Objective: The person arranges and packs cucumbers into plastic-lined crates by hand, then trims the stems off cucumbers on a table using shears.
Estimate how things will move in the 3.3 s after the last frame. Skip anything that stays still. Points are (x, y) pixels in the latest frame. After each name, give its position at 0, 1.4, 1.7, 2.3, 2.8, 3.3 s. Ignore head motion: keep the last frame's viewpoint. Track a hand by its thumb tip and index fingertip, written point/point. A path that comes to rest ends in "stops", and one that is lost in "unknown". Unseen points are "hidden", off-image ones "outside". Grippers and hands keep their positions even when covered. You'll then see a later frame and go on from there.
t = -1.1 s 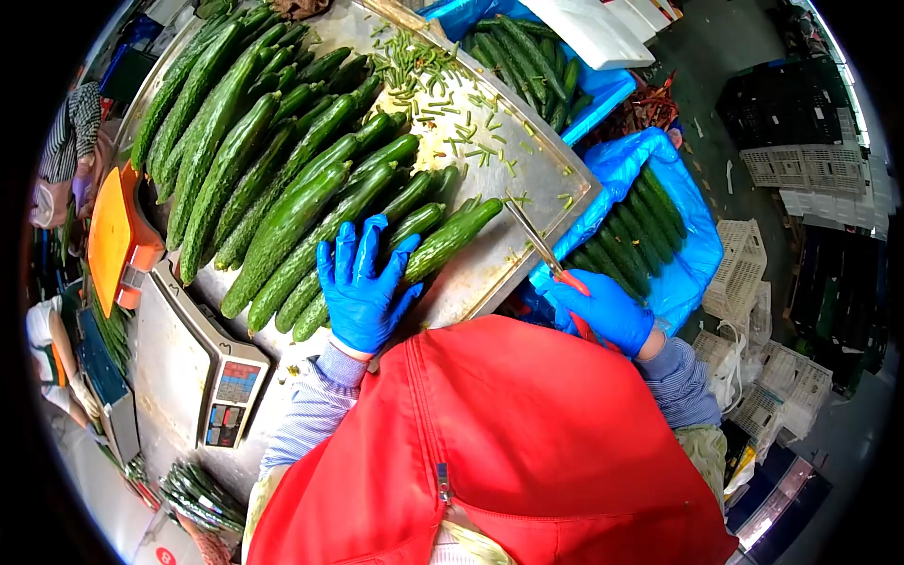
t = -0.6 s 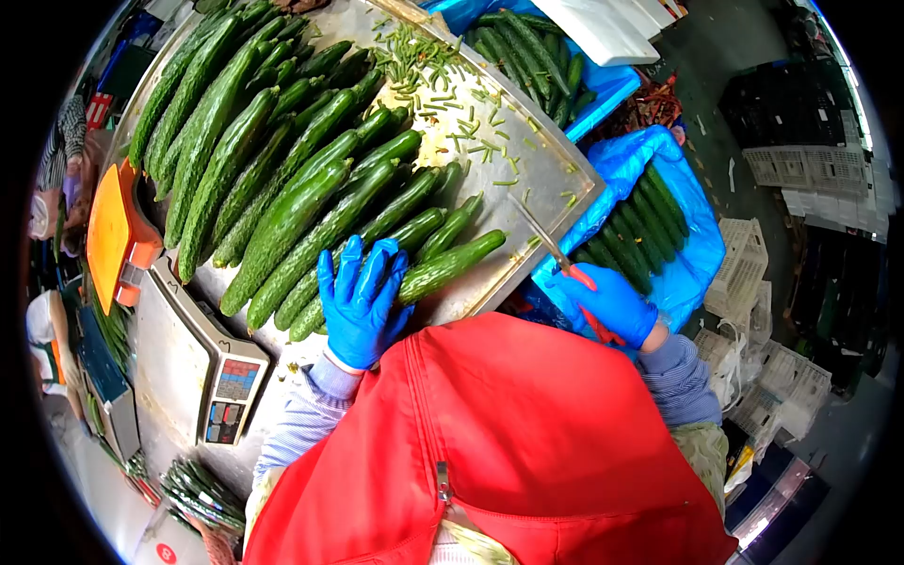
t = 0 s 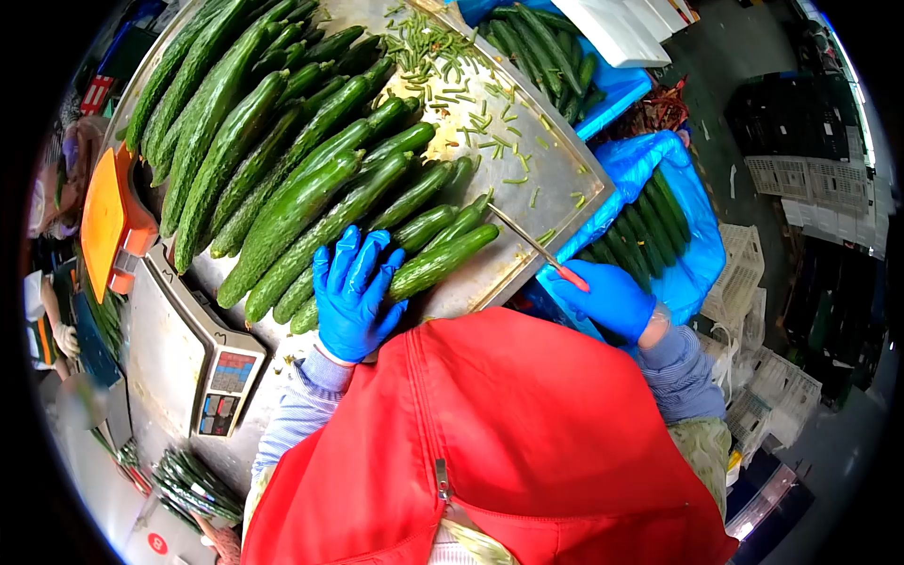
red-handled shears: (557, 266) (552, 162) (548, 166) (497, 180) (480, 168) (475, 172)
left hand: (399, 299)/(400, 252) (402, 316)/(386, 265) (403, 312)/(371, 262) (408, 307)/(365, 264) (402, 317)/(362, 290) (404, 313)/(366, 276)
right hand: (555, 288)/(556, 276) (546, 176)/(530, 171) (543, 180)/(531, 161) (511, 186)/(515, 198) (490, 174)/(502, 184) (484, 178)/(496, 188)

